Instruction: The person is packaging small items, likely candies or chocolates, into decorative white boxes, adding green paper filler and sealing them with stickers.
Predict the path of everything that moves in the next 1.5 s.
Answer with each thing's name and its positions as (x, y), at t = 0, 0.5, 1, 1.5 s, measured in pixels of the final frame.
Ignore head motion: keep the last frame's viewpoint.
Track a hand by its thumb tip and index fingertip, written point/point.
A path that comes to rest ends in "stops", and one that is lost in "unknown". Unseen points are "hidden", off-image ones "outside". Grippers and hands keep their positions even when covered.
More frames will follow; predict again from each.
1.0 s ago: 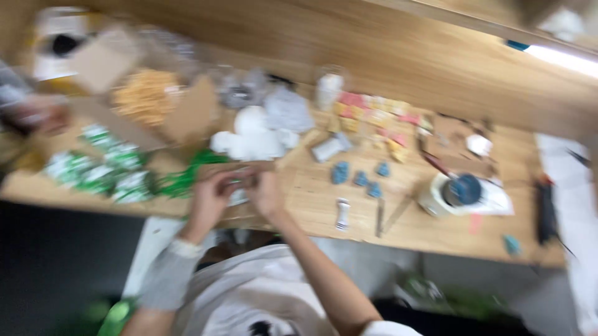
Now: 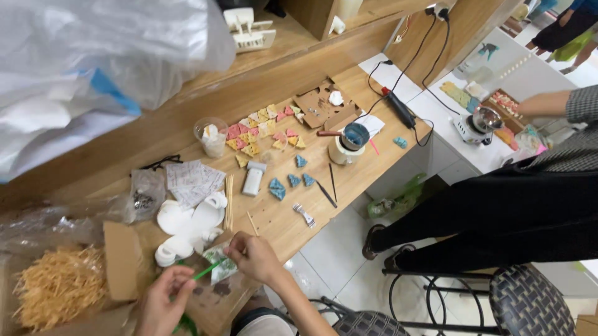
green ribbon: (207, 271) (227, 276) (231, 287) (231, 278)
left hand: (192, 285)/(190, 275) (230, 293)/(225, 286) (223, 287)/(222, 284) (219, 286)/(217, 275)
right hand: (227, 250)/(234, 251) (225, 272)/(234, 283) (232, 300)/(235, 303) (252, 280)/(245, 276)

